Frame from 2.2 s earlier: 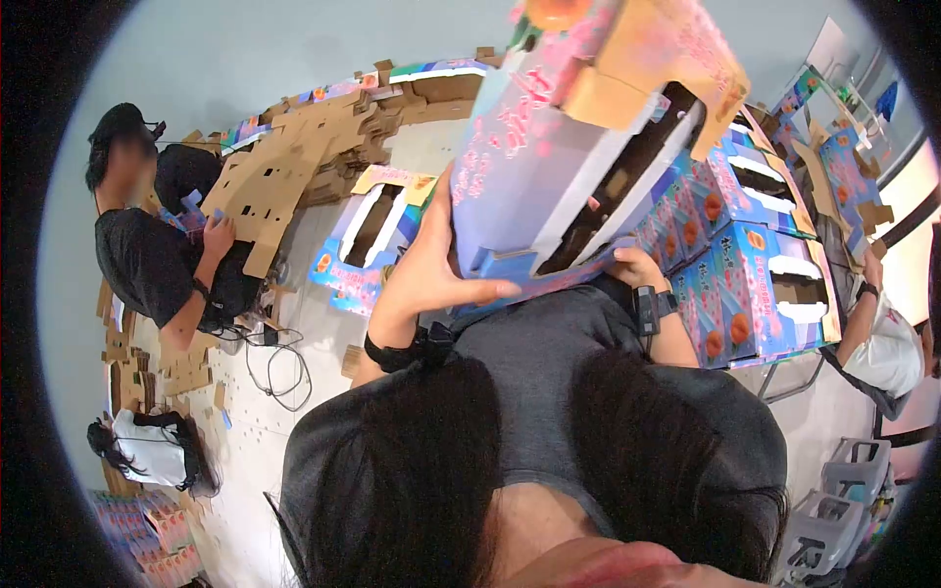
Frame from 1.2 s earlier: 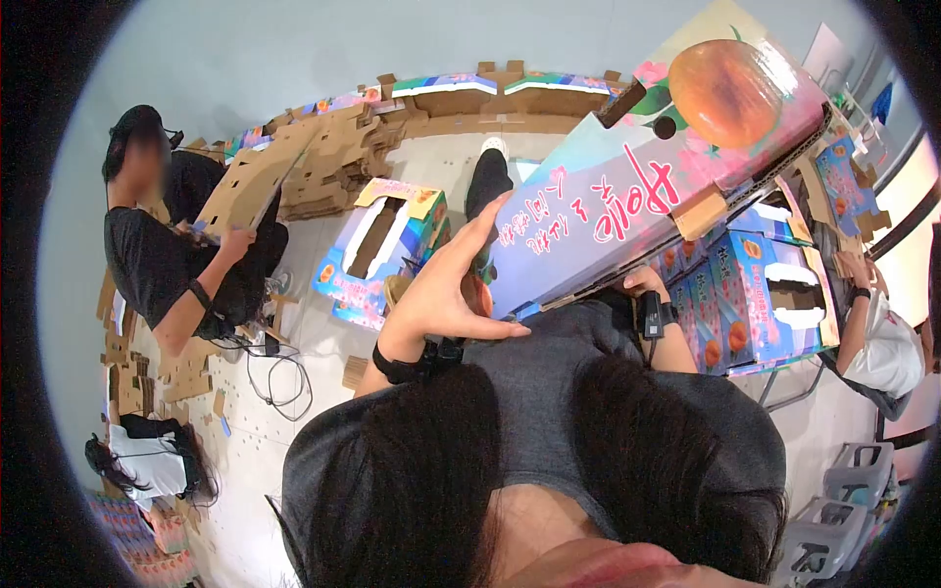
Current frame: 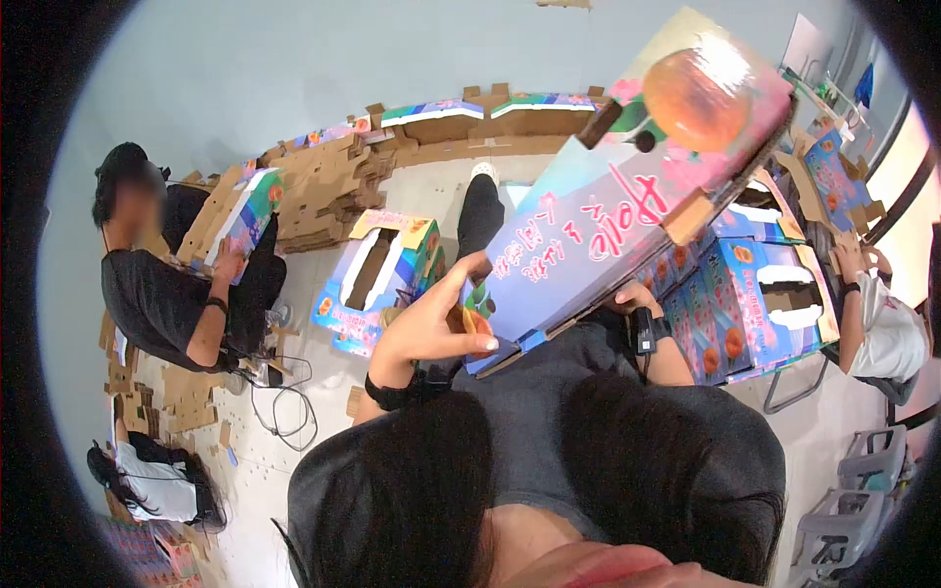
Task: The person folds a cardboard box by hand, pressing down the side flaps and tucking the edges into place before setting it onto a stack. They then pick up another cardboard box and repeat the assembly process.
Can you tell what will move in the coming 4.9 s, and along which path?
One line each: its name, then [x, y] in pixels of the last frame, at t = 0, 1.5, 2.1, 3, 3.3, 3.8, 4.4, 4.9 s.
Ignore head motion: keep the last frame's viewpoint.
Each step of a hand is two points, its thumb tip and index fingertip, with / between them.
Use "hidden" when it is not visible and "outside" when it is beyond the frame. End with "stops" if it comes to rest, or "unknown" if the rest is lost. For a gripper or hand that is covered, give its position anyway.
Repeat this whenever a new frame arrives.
colorful peach-print cardboard box: [625, 206] [577, 195] [530, 191] [605, 224] [759, 201] [793, 268] [786, 297] [775, 300]
left hand: [495, 349]/[484, 257] [480, 347]/[452, 237] [410, 284]/[420, 259] [419, 296]/[480, 284] [415, 278]/[505, 273] [368, 267]/[477, 259] unknown
right hand: [609, 296]/[589, 261] [613, 289]/[591, 252] [602, 345]/[575, 296] [718, 314]/[690, 299] [796, 324]/[787, 300] [811, 336]/[800, 313] [795, 343]/[795, 331] [792, 332]/[786, 323]

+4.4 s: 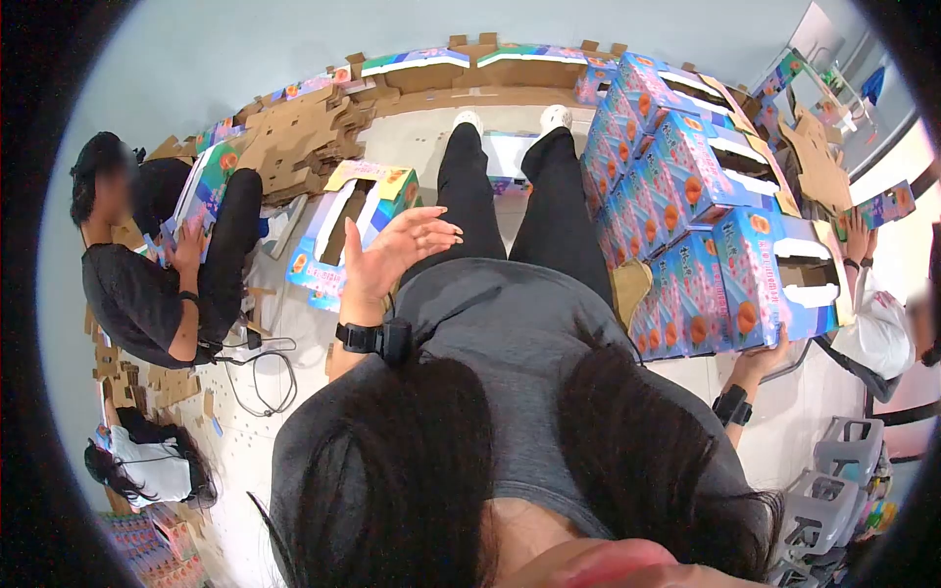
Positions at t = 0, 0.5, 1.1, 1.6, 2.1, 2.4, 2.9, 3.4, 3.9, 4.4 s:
right hand: [786, 326]/[786, 314] [783, 314]/[777, 303] [775, 315]/[775, 309] [727, 297]/[754, 261] [721, 300]/[754, 263] [722, 307]/[747, 263] [722, 304]/[739, 260] [716, 295]/[739, 260] [533, 283]/[505, 218] [431, 282]/[382, 245]

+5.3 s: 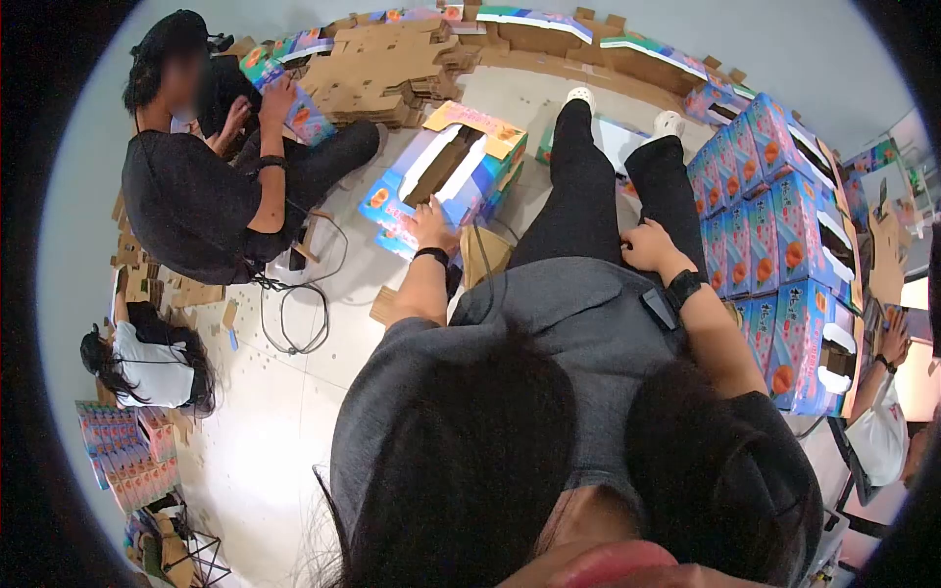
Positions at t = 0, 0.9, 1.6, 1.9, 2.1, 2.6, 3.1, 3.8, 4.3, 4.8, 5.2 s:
colorful peach-print cardboard box: [444, 169] [521, 39] [661, 120] [671, 124] [684, 133] [745, 193] [803, 230] [822, 253] [815, 251] [797, 234] [817, 257]
left hand: [461, 231]/[429, 193] [531, 145]/[488, 110] [660, 287]/[655, 221] [648, 282]/[660, 222] [623, 222]/[615, 188] [645, 179]/[638, 114] [757, 247]/[731, 146] [725, 332]/[704, 199] [722, 336]/[688, 178] [684, 311]/[656, 148] [755, 474]/[822, 0]
right hand: [624, 252]/[623, 243] [635, 195]/[639, 175] [683, 229]/[725, 187] [702, 235]/[741, 185] [735, 260]/[765, 196] [754, 354]/[774, 271] [832, 367]/[855, 301] [834, 372]/[859, 308] [832, 363]/[853, 303] [833, 356]/[850, 300] [829, 355]/[841, 300]

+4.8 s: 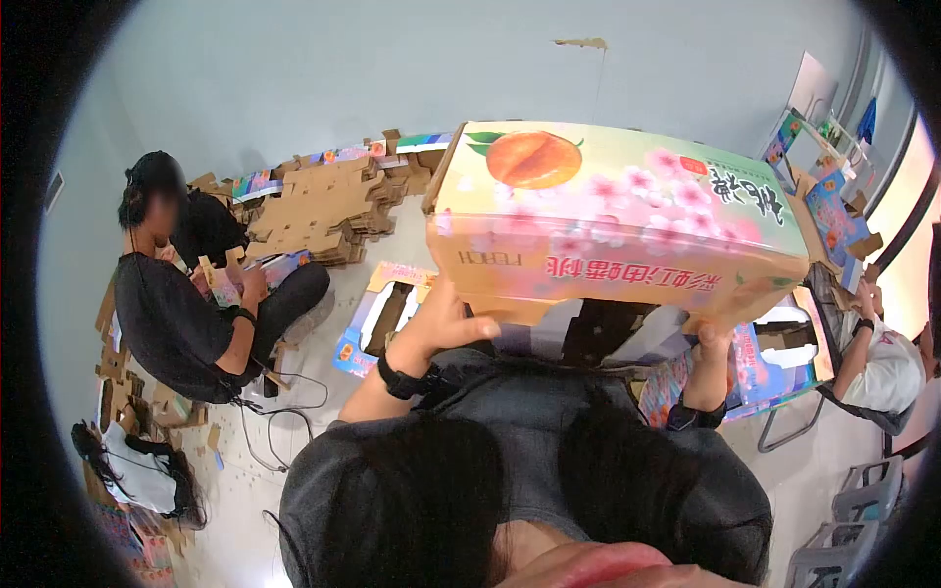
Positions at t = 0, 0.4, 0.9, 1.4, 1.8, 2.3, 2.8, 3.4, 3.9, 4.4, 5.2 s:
colorful peach-print cardboard box: [617, 243] [593, 249] [607, 270] [619, 276] [626, 281] [631, 267] [658, 256] [680, 265] [620, 241] [484, 225] [547, 241]
left hand: [493, 335]/[474, 232] [458, 389]/[361, 135] [549, 358]/[292, 249] [556, 370]/[425, 297] [556, 367]/[487, 347] [492, 397]/[385, 180] [539, 374]/[522, 260] [571, 381]/[540, 218] [527, 309]/[500, 225] [390, 286]/[390, 247] [445, 283]/[440, 242]
right hand: [702, 323]/[717, 269] [697, 325]/[707, 274] [693, 318]/[699, 274] [740, 340]/[744, 300] [730, 367]/[757, 320] [746, 352]/[761, 293] [758, 343]/[777, 296] [791, 341]/[795, 311] [686, 332]/[710, 280] [623, 347]/[650, 288] [630, 352]/[640, 294]

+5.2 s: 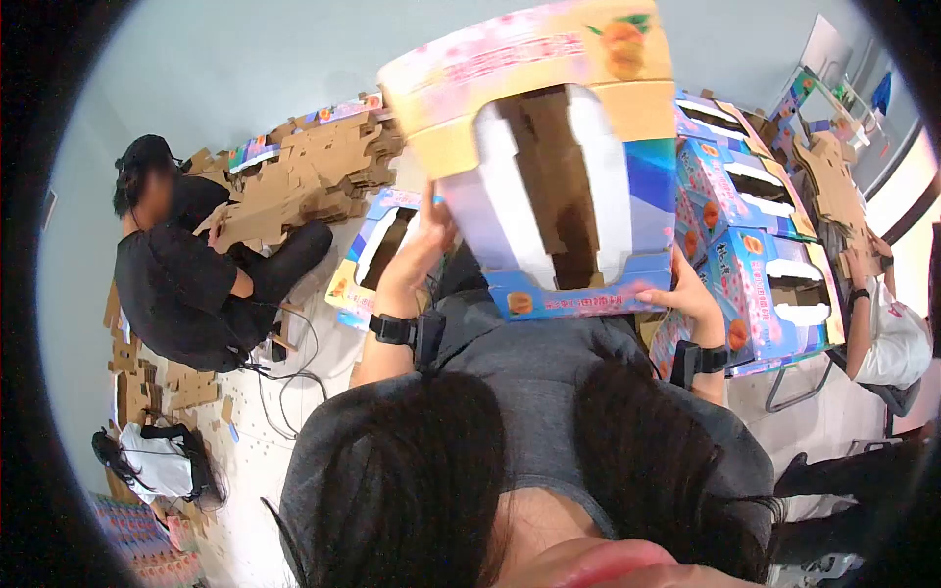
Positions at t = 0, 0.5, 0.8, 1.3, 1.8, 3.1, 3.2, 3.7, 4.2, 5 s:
colorful peach-print cardboard box: [551, 176] [636, 173] [619, 173] [622, 182] [656, 156] [755, 167] [755, 169] [723, 160] stops
left hand: [444, 224]/[438, 183] [524, 287]/[508, 224] [523, 290]/[517, 229] [512, 260]/[516, 244] [505, 254]/[516, 249] [494, 248]/[509, 242] [494, 247]/[509, 242] [455, 235]/[463, 228] [368, 267]/[363, 261] [396, 301]/[381, 286]
right hand: [642, 295]/[651, 235] [649, 302]/[646, 276] [650, 307]/[645, 275] [655, 280]/[648, 266] [686, 274]/[676, 254] [763, 179]/[759, 175] [766, 175]/[761, 173] [689, 163]/[707, 134] [569, 252]/[574, 226] [571, 252]/[576, 227]

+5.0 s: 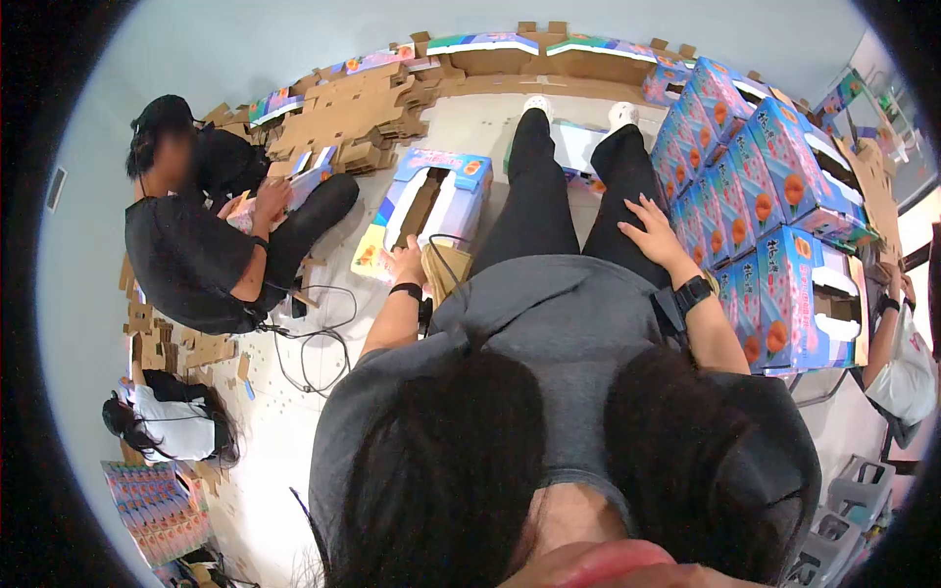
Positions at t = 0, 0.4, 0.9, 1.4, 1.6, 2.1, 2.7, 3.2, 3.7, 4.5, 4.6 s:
colorful peach-print cardboard box: [422, 210] [419, 197] [436, 100] [595, 166] [597, 163] [601, 156] [612, 174] [613, 181] [607, 183] [592, 200] [587, 225]
left hand: [427, 262]/[411, 245] [429, 217]/[392, 205] [447, 185]/[404, 163] [529, 260]/[525, 213] [538, 251]/[538, 191] [594, 216]/[594, 156] [610, 250]/[592, 210] [588, 303]/[592, 235] [586, 302]/[593, 236] [580, 328]/[594, 259] [585, 343]/[596, 271]
right hand: [621, 228]/[627, 201] [621, 227]/[628, 202] [654, 208]/[658, 192] [672, 192]/[678, 174] [633, 202]/[646, 177] [620, 191]/[637, 166] [649, 257]/[655, 216] [746, 147]/[745, 114] [729, 216]/[721, 129] [725, 276]/[737, 172] [722, 299]/[735, 184]

